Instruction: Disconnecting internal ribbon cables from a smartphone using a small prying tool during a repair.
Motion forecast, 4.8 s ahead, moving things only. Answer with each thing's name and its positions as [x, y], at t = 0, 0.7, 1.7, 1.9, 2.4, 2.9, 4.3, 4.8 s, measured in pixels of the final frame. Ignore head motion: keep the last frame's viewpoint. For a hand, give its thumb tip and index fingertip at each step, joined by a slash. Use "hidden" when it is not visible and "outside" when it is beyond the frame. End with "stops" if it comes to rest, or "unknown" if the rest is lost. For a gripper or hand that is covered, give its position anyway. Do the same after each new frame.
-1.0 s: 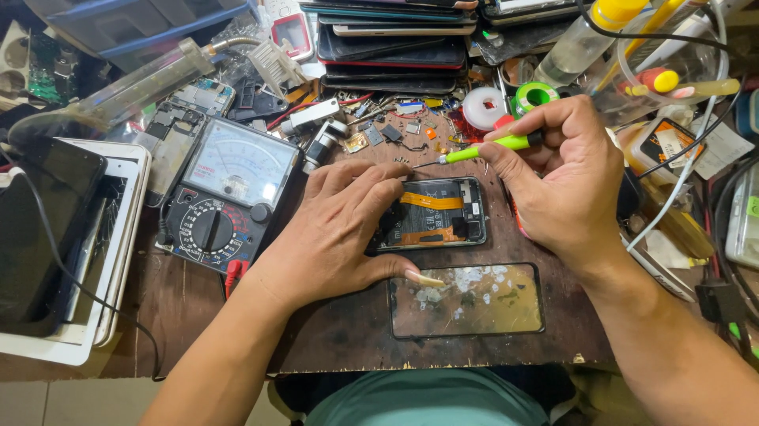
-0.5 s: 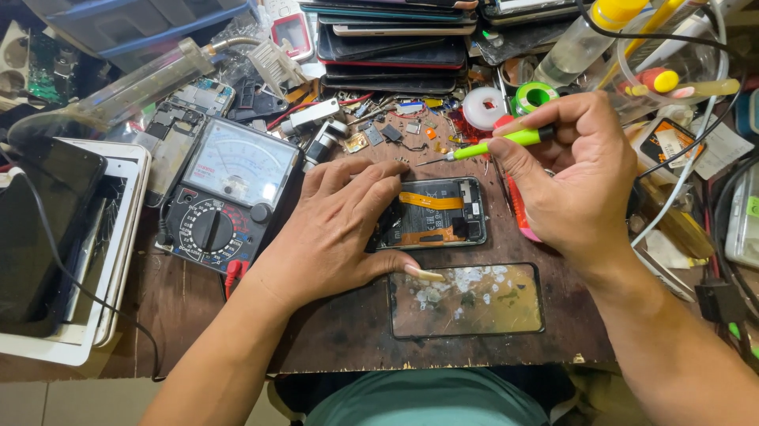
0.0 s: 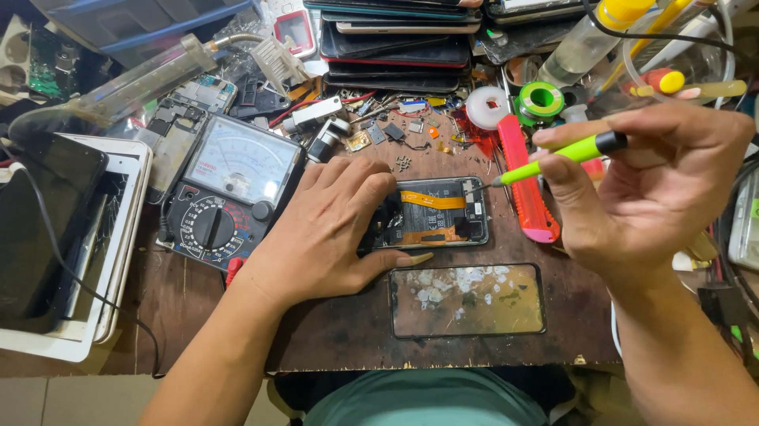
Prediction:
green precision screwdriver: [555, 160] [529, 199] [526, 192] [524, 196] [511, 207] [504, 210] [490, 219] [499, 208]
left hand: [413, 259]/[394, 188] [411, 242]/[383, 183] stops
right hand: [547, 154]/[640, 128] [511, 199]/[547, 173] [508, 198]/[553, 161] [502, 210]/[544, 165] [512, 230]/[536, 193] [513, 221]/[519, 204] [514, 227]/[504, 217] [521, 205]/[498, 191]

